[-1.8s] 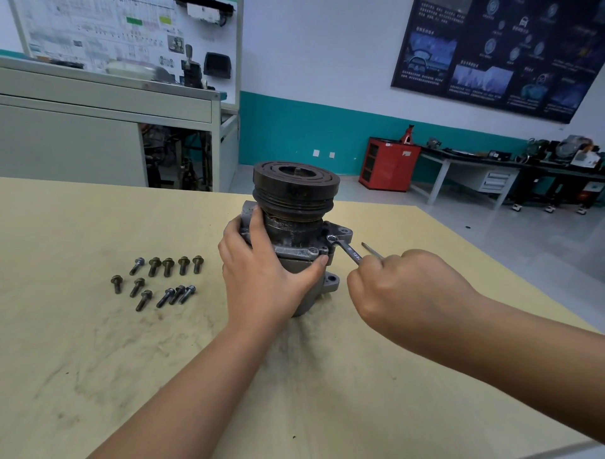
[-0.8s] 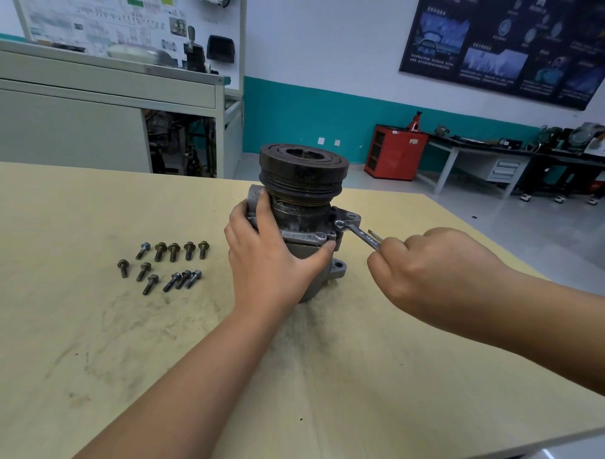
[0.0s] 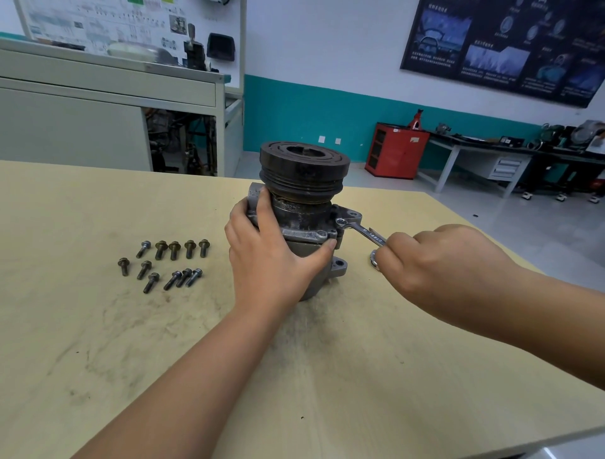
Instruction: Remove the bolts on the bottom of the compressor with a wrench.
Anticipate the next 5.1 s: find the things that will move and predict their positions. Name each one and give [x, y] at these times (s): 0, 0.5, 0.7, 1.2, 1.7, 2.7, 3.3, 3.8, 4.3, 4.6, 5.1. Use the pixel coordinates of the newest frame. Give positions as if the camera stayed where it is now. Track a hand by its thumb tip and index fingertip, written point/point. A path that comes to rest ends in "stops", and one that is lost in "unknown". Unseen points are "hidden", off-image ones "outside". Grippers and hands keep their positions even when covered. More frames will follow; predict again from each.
silver offset ring wrench: [380, 242] [372, 240] [363, 237] [360, 230] [363, 231] [377, 231] [377, 231] [378, 230] [380, 229] stops
right hand: [436, 271]/[427, 272] [390, 249]/[382, 252] [378, 253]/[374, 248] [381, 248]/[381, 253] [400, 252]/[383, 251] [403, 239]/[397, 235] [402, 237]/[399, 239] [403, 235]/[400, 237] [406, 234]/[402, 237] [405, 234]/[403, 237] [401, 232]/[402, 231]

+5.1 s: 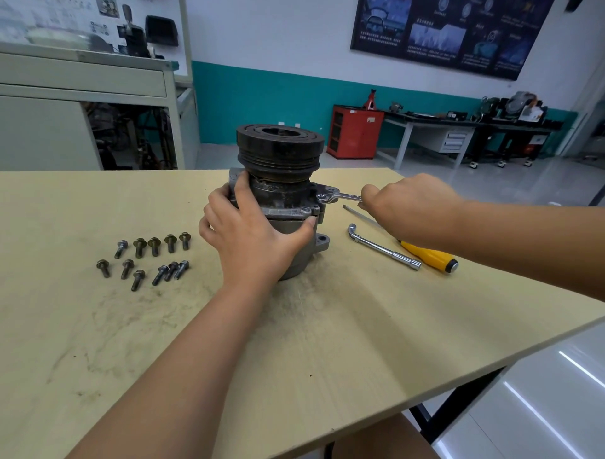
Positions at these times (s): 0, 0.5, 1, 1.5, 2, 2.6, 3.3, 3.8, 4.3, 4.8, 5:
silver offset ring wrench: [360, 199] [360, 198] [359, 196] [358, 195] [358, 193] [356, 191] [355, 181] [375, 211] [346, 235] [355, 248] [355, 248]
chrome L-shaped socket wrench: [383, 249] [383, 249] [383, 249] [383, 249] [383, 249] [383, 249] [383, 249] [383, 249] [383, 249] [362, 229] [368, 239]
grey metal compressor with black pulley: [279, 201] [279, 200] [279, 200] [279, 200] [280, 200] [279, 200] [280, 200] [286, 198] [290, 195] [297, 191] [296, 194]
left hand: [310, 214]/[243, 173] [310, 215]/[243, 173] [310, 217]/[243, 174] [310, 217]/[244, 174] [312, 216]/[244, 174] [311, 217]/[243, 175] [313, 217]/[244, 175] [323, 221]/[245, 173] [325, 216]/[251, 160] [321, 223]/[248, 145] [309, 230]/[243, 144]
right hand: [376, 201]/[378, 200] [370, 204]/[376, 200] [358, 204]/[374, 197] [358, 203]/[372, 196] [356, 200]/[370, 193] [359, 197]/[362, 191] [351, 189]/[361, 188] [370, 217]/[380, 234] [340, 235]/[346, 246] [353, 212]/[360, 226] [355, 236]/[357, 236]

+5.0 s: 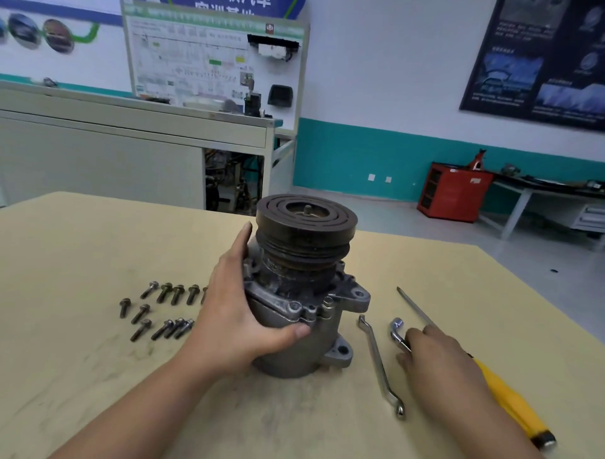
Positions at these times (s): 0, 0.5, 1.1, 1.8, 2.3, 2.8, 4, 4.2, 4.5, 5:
chrome L-shaped socket wrench: [411, 350] [418, 306] [340, 206] [324, 228] [321, 231] [339, 227] [337, 230] [336, 230] [341, 225] [336, 225]
left hand: [309, 333]/[253, 219] [300, 327]/[258, 232] [289, 325]/[261, 230] [285, 324]/[263, 244] [282, 310]/[249, 227] [340, 160]/[346, 175] [359, 157]/[383, 162] [351, 152]/[375, 160] [349, 138]/[351, 146] [343, 129]/[365, 144]
right hand: [395, 339]/[400, 339] [421, 314]/[414, 305] [351, 188]/[349, 171] [320, 211]/[326, 192] [308, 215]/[315, 200] [308, 213]/[319, 204] [307, 208]/[319, 219] [307, 209]/[313, 218] [315, 203]/[310, 205] [308, 200]/[318, 216]

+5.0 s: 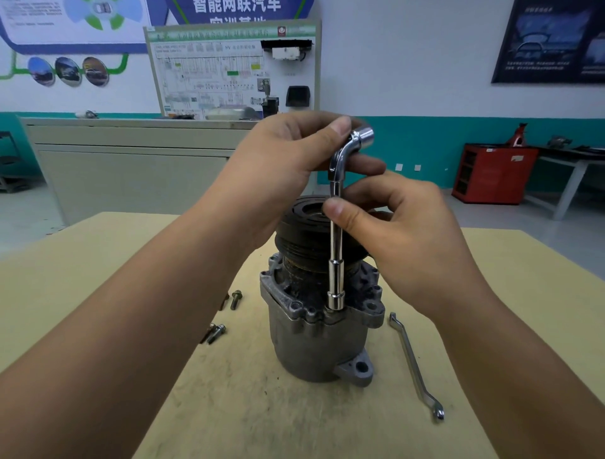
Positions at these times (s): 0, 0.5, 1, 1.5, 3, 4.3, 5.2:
left hand: [348, 123]/[372, 136] [348, 139]/[375, 152] [349, 149]/[371, 151] [330, 193]/[360, 185] [344, 198]/[354, 202] [354, 209]/[346, 209] [346, 203]/[363, 200]
right hand: [318, 200]/[328, 215] [313, 211]/[328, 226] [320, 213]/[320, 222] [321, 218]/[310, 222] [333, 226]/[319, 220] [321, 237]/[319, 213] [331, 227]/[311, 216]

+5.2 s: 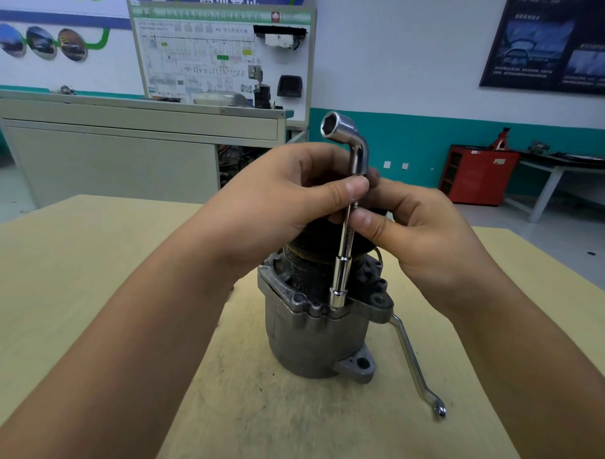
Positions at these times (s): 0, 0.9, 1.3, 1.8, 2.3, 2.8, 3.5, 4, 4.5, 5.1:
left hand: [362, 188]/[379, 185] [376, 191]/[378, 188] [365, 189]/[382, 184] [369, 194]/[365, 200] [379, 196]/[359, 195] [378, 196]/[360, 196] [361, 195]/[384, 187] [359, 199]/[365, 199] [365, 199]/[358, 200] [378, 207]/[360, 206]
right hand: [344, 214]/[324, 200] [339, 220]/[327, 194] [336, 214]/[325, 179] [340, 216]/[325, 195] [331, 232]/[329, 209] [338, 225]/[327, 209] [345, 220]/[330, 198] [345, 216]/[326, 205] [338, 221]/[321, 207] [327, 232]/[328, 220]

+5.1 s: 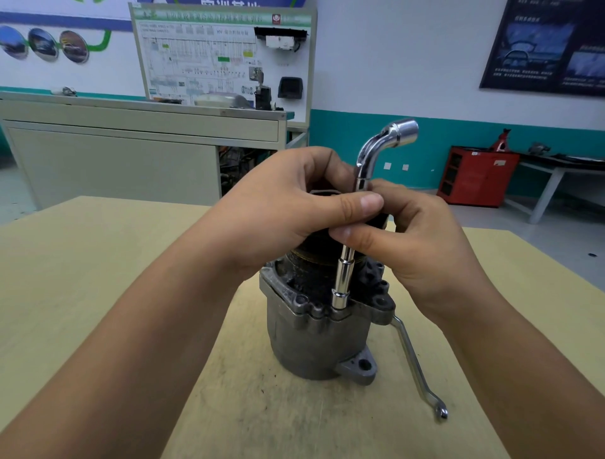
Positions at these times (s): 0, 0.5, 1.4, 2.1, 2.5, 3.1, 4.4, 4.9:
left hand: [381, 210]/[363, 208] [381, 210]/[360, 203] [361, 196]/[382, 199] [365, 200]/[366, 208] [376, 204]/[370, 212] [382, 210]/[364, 210] [360, 190]/[372, 201] [371, 193]/[359, 205]
right hand: [330, 234]/[330, 222] [324, 230]/[335, 223] [339, 224]/[327, 205] [342, 220]/[325, 211] [333, 229]/[331, 221] [326, 236]/[354, 226] [344, 217]/[327, 205] [337, 221]/[324, 209]

